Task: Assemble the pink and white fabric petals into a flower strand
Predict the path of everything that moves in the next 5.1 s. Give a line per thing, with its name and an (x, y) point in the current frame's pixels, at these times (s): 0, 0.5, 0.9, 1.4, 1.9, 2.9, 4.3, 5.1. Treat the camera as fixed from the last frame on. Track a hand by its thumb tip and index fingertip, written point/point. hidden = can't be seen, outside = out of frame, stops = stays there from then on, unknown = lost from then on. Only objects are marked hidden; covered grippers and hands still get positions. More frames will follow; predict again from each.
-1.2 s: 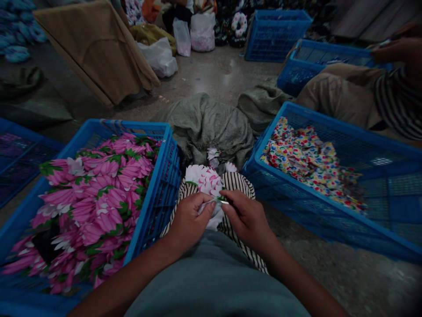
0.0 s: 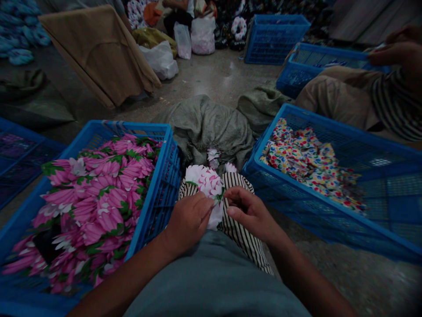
pink and white fabric petal piece: (216, 214) (215, 210) (216, 208) (216, 204) (226, 206) (210, 208) (211, 212) (211, 214)
left hand: (211, 207)/(213, 208) (212, 210)/(213, 215) (216, 212)/(213, 219) (219, 218)/(219, 223) (207, 201)/(207, 195) (217, 199)/(218, 194) (218, 203)/(220, 193) (220, 205)/(221, 200)
right hand: (227, 206)/(224, 200) (224, 211)/(218, 205) (223, 211)/(219, 211) (231, 191)/(223, 190) (234, 189)/(235, 186) (234, 201)/(235, 203) (227, 207)/(222, 202) (229, 209)/(225, 213)

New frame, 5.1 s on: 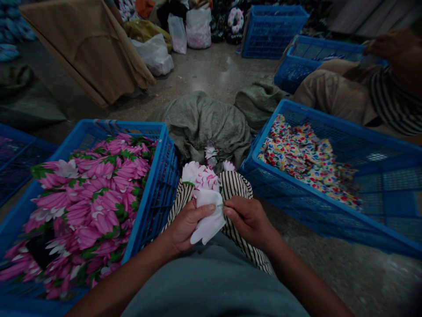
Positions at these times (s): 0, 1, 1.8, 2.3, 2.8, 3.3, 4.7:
pink and white fabric petal piece: (208, 217) (215, 218) (217, 221) (214, 214) (209, 216) (206, 211) (98, 173)
left hand: (216, 207)/(218, 202) (209, 201)/(211, 198) (208, 205)/(211, 204) (205, 202)/(205, 200) (207, 202)/(207, 201) (208, 203)/(210, 206) (101, 163)/(84, 155)
right hand: (226, 211)/(222, 215) (215, 198)/(219, 203) (216, 202)/(217, 206) (216, 203)/(217, 206) (215, 201)/(219, 206) (209, 209)/(212, 207) (243, 192)/(241, 198)

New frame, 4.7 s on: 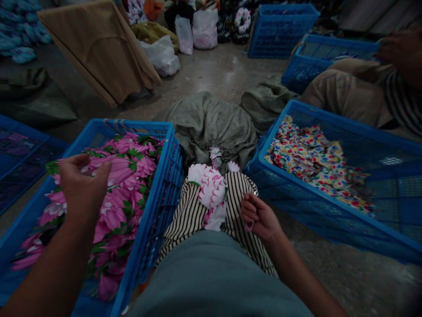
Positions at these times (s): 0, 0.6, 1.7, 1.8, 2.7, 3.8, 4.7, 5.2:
pink and white fabric petal piece: hidden (211, 201) (219, 212) (221, 209) (212, 215) (215, 226) (214, 216) (216, 216)
small pink-handled snips: (251, 217) (244, 223) hidden hidden hidden hidden hidden hidden
left hand: (112, 160)/(97, 153) (207, 200)/(203, 208) (214, 200)/(212, 202) (207, 195)/(205, 202) (221, 203)/(220, 207) (220, 226)/(227, 224) (219, 202)/(213, 204) (222, 204)/(215, 205)
right hand: (249, 193)/(247, 199) (244, 194)/(237, 202) (231, 205)/(231, 207) (233, 203)/(234, 205) (232, 204)/(225, 209) (232, 213)/(231, 228) (230, 201)/(226, 208) (229, 201)/(235, 217)

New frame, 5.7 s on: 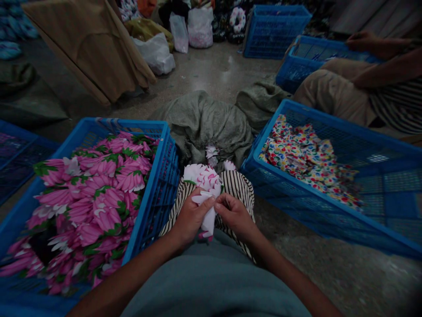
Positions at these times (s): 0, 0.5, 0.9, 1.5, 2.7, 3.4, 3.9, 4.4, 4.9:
pink and white fabric petal piece: (207, 216) (205, 218) (208, 212) (216, 208) (89, 160) hidden hidden hidden hidden
pink and white fabric petal piece: hidden hidden hidden hidden hidden (201, 182) (217, 214) (216, 206) (218, 208)
left hand: (214, 198)/(210, 199) (211, 196)/(211, 201) (212, 198)/(211, 194) (214, 208)/(213, 192) (107, 165)/(94, 160) (192, 176)/(194, 177) (221, 205)/(218, 207) (208, 188)/(203, 194) (210, 190)/(206, 195)
right hand: (214, 205)/(219, 208) (212, 202)/(212, 210) (216, 196)/(213, 200) (219, 201)/(223, 202) (223, 204)/(223, 211) (231, 199)/(227, 206) (222, 198)/(224, 201) (245, 190)/(237, 194) (236, 192)/(227, 199)

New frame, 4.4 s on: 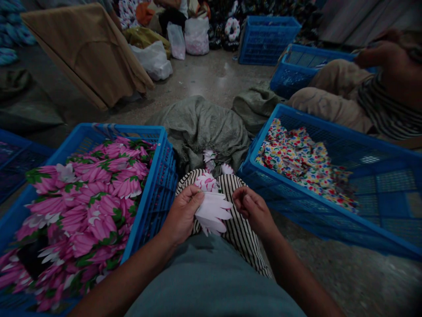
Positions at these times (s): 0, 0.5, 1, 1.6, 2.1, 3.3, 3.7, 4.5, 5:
pink and white fabric petal piece: (212, 211) (215, 214) (215, 211) (220, 203) (223, 217) (219, 205) (211, 203) (147, 195) hidden
small pink-handled snips: hidden hidden hidden hidden hidden hidden hidden (219, 228) (241, 216)
left hand: (205, 194)/(200, 200) (206, 195)/(203, 201) (207, 193)/(205, 199) (220, 219)/(211, 191) (213, 211)/(213, 201) (206, 197)/(213, 195) (201, 192)/(203, 193) (137, 173)/(148, 176) (221, 211)/(222, 210)
right hand: (242, 195)/(234, 199) (233, 197)/(224, 204) (222, 200)/(222, 200) (226, 199)/(228, 200) (227, 206)/(227, 209) (240, 192)/(224, 202) (215, 207)/(216, 206) (213, 210)/(214, 219) (241, 193)/(242, 198)

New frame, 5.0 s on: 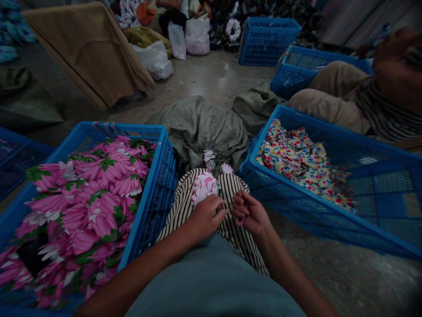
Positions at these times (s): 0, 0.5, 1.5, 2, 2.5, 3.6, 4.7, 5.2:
pink and white fabric petal piece: hidden (219, 197) (216, 211) (214, 216) (216, 224) (222, 227) (208, 206) (215, 222)
small pink-handled snips: (241, 215) (245, 222) (229, 207) (229, 206) hidden hidden hidden hidden
left hand: (221, 209)/(222, 208) (216, 202)/(218, 194) (220, 204)/(220, 206) (221, 209)/(220, 213) (222, 215)/(220, 222) (227, 223)/(217, 234) (207, 196)/(207, 201) (219, 216)/(220, 222)
right hand: (241, 192)/(241, 197) (246, 196)/(244, 202) (228, 206)/(230, 207) (229, 209)/(227, 201) (234, 202)/(231, 199) (236, 210)/(229, 199) (227, 216)/(222, 217) (226, 216)/(217, 218)

